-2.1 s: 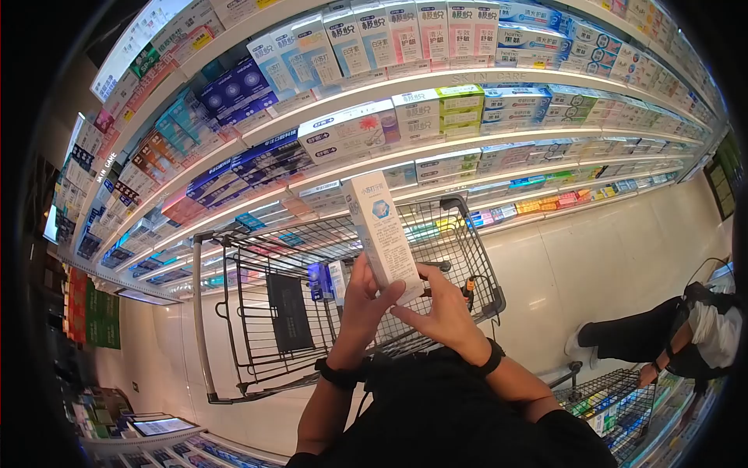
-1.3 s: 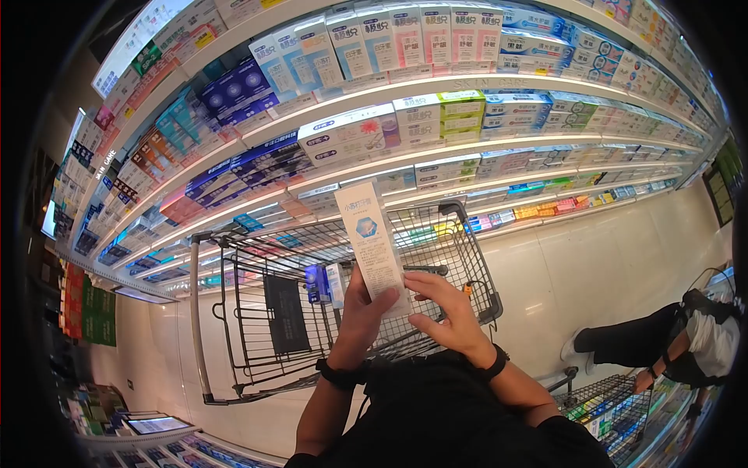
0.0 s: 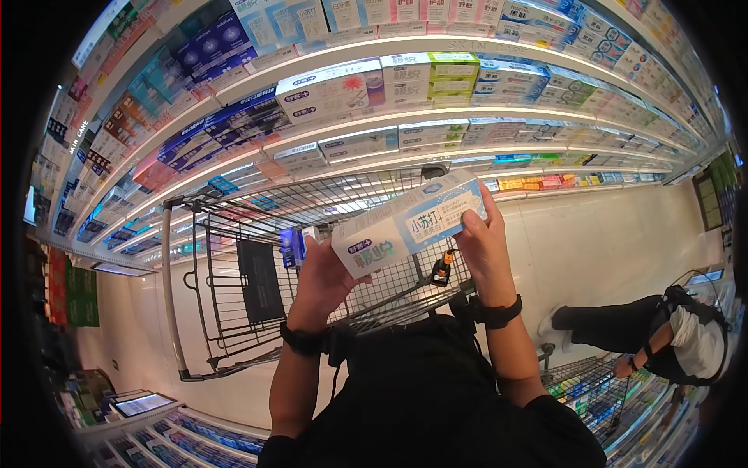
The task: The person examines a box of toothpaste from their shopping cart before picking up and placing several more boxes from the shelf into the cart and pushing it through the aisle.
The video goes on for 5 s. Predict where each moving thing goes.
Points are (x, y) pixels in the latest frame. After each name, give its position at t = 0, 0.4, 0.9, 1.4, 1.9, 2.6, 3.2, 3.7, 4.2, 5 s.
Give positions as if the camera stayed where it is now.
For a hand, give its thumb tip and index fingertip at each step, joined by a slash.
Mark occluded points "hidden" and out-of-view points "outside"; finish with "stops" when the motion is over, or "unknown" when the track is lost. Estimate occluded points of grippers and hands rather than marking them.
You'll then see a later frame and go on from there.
white and light blue toothpaste box: (409, 225) (402, 225) (396, 235) (395, 242) (394, 241) (389, 244) (394, 244) (396, 237) (395, 240) (393, 252)
left hand: (299, 234)/(355, 224) (347, 244)/(334, 208) (327, 235)/(345, 221) (339, 245)/(343, 231) (342, 252)/(349, 235) (322, 251)/(334, 232) (349, 271)/(335, 229) (336, 255)/(346, 240) (331, 250)/(345, 245) (325, 249)/(351, 249)
right hand: (470, 211)/(465, 176) (459, 219)/(456, 192) (442, 251)/(445, 199) (450, 244)/(445, 200) (443, 237)/(444, 212) (434, 253)/(439, 212) (448, 229)/(443, 208) (440, 239)/(442, 207) (447, 237)/(441, 214) (440, 260)/(440, 208)

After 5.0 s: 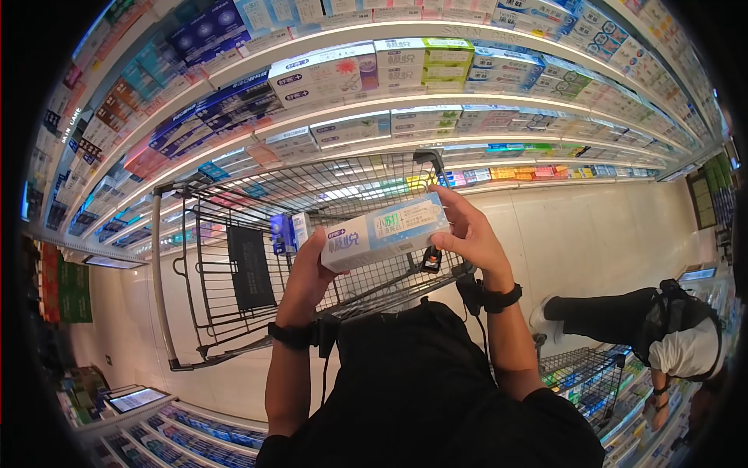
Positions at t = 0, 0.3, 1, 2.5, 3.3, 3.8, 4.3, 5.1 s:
white and light blue toothpaste box: (385, 232) (385, 226) (391, 221) (298, 234) stops
white and light blue toothpaste box: (340, 6) (340, 6) (340, 6) (340, 6) (340, 6) (340, 6) (340, 6) (315, 3)
left hand: (316, 229)/(342, 229) (337, 241)/(338, 222) (332, 245)/(356, 247) (313, 336)/(313, 310) (318, 337)/(317, 311) (323, 334)/(321, 316) stops
right hand: (433, 238)/(433, 187) (439, 203)/(431, 192) (449, 202)/(434, 187) (302, 248)/(308, 250) (304, 247)/(311, 245) (308, 224)/(311, 218) (279, 21)/outside outside

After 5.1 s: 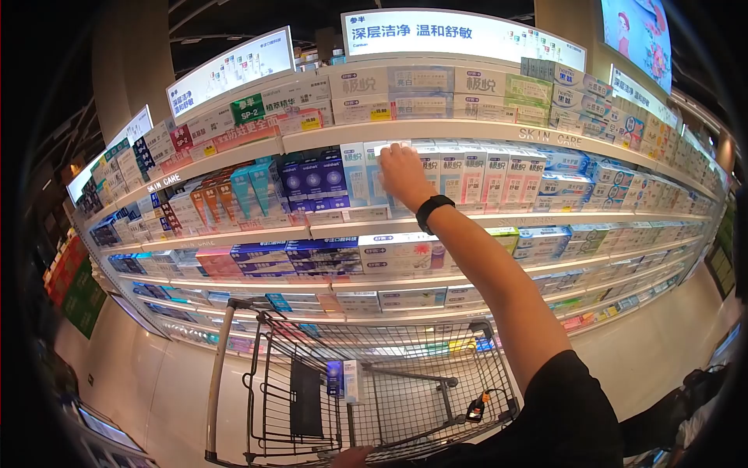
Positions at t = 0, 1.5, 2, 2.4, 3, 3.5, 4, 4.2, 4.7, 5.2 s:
white and light blue toothpaste box: (395, 175) (393, 269) (427, 365) (430, 359) (438, 366) (444, 386) (437, 381) (436, 379) (439, 384) (442, 385)
left hand: (377, 464)/(372, 448) (388, 441)/(368, 410) (430, 403)/(409, 375) (444, 405)/(438, 372) (435, 422)/(421, 374) (394, 408)/(400, 382) (389, 399)/(383, 372) (376, 390)/(389, 377) (378, 389)/(394, 379) (390, 392)/(394, 376)
right hand: (382, 176)/(387, 157) (399, 256)/(414, 236) (444, 355)/(452, 331) (464, 398)/(460, 360) (467, 399)/(461, 358) (494, 383)/(487, 343) (489, 384)/(484, 347) (484, 382)/(479, 353) (481, 379)/(479, 351) (483, 390)/(479, 355)

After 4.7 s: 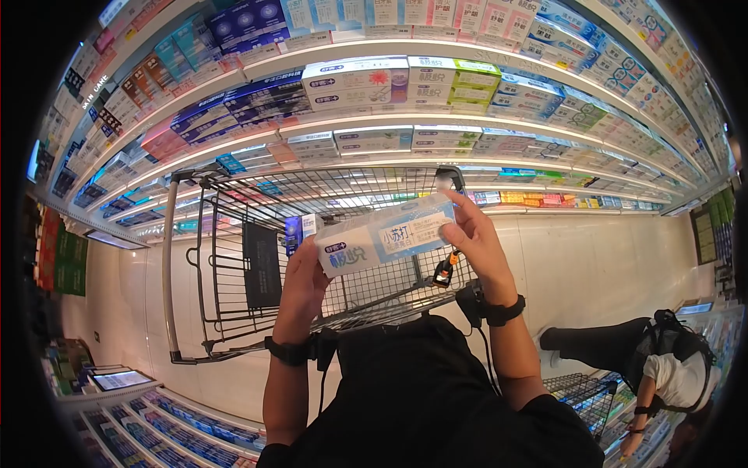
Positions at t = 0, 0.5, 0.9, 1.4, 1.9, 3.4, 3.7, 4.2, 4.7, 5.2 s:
white and light blue toothpaste box: (386, 235) (389, 237) (389, 232) (392, 229) (403, 235) (313, 241) (311, 240) (305, 236) stops
left hand: (308, 241)/(332, 228) (322, 245)/(332, 224) (337, 249)/(327, 218) (338, 248)/(343, 230) (359, 261)/(363, 241) (329, 345)/(332, 320) (330, 345)/(332, 322) (324, 337)/(330, 321) (328, 340)/(330, 326) (325, 339)/(322, 326)
right hand: (441, 231)/(441, 194) (442, 247)/(441, 200) (449, 235)/(448, 191) (443, 225)/(441, 206) (451, 212)/(449, 190) (312, 255)/(318, 249) (309, 254)/(315, 247) (332, 253)/(341, 245) (436, 284)/(441, 277) (438, 279)/(442, 277)

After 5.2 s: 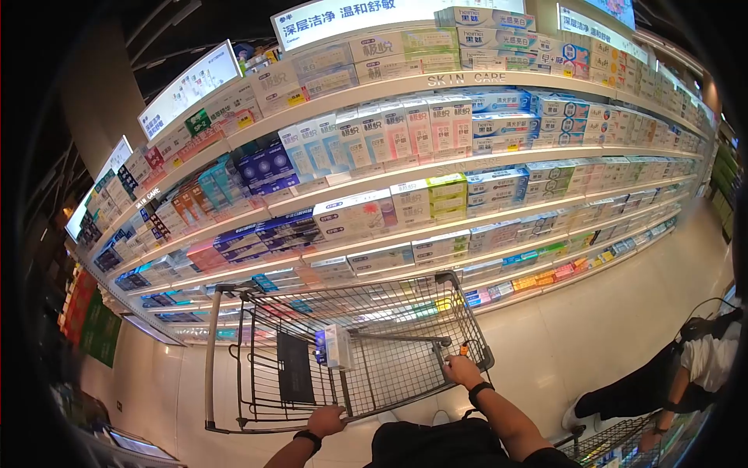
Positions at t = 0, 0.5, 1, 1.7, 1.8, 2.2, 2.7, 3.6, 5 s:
wire shopping cart: (354, 351) (351, 352) (351, 355) (341, 354) (338, 353) (335, 353) (327, 353) (323, 351) (321, 354)
left hand: (346, 422)/(344, 412) (343, 420)/(340, 411) (345, 422)/(342, 414) (338, 421)/(339, 412) (337, 421)/(337, 412) (333, 421)/(334, 411) (321, 420)/(323, 410) (310, 414)/(309, 410) (309, 416)/(313, 403)
right hand: (445, 367)/(449, 365) (445, 366)/(447, 362) (450, 363)/(452, 365) (445, 364)/(445, 363) (444, 364)/(445, 362) (439, 366)/(441, 364) (427, 367)/(431, 366) (415, 371)/(418, 371) (419, 366)/(421, 365)

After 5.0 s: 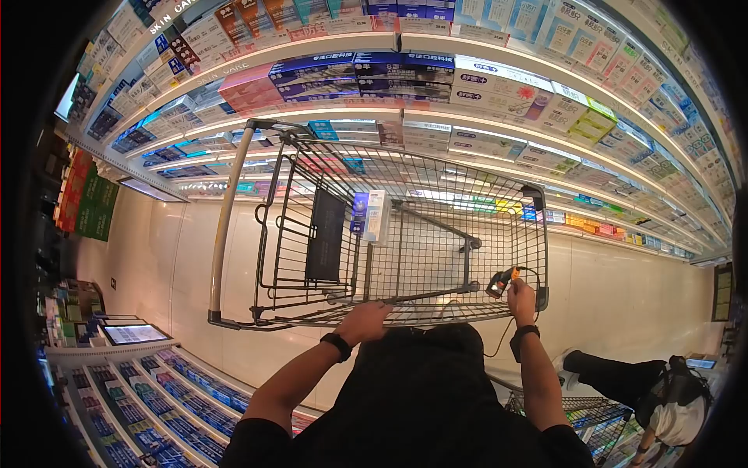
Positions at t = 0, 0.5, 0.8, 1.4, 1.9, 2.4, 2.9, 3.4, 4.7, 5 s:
white and light blue toothpaste box: (375, 215) (375, 215) (375, 215) (375, 215) (388, 222) (390, 225) (392, 225) (394, 221) (405, 224) (415, 235)
wire shopping cart: (392, 238) (396, 236) (404, 237) (399, 253) stops
left hand: (384, 327)/(390, 310) (395, 328)/(397, 314) (423, 322)/(415, 303) (365, 230)/(370, 245) (359, 229)/(373, 228) (359, 236)/(371, 233) (358, 231)/(376, 226) (359, 232)/(371, 231) (395, 235)/(394, 237) (406, 243)/(397, 242)
right hand: (513, 286)/(513, 284) (519, 284)/(519, 283) (525, 281)/(524, 281) (492, 266)/(492, 262) (385, 218)/(403, 223) (381, 220)/(396, 217) (383, 220)/(396, 218) (385, 215)/(392, 216) (398, 218)/(399, 224) (412, 225)/(410, 234)

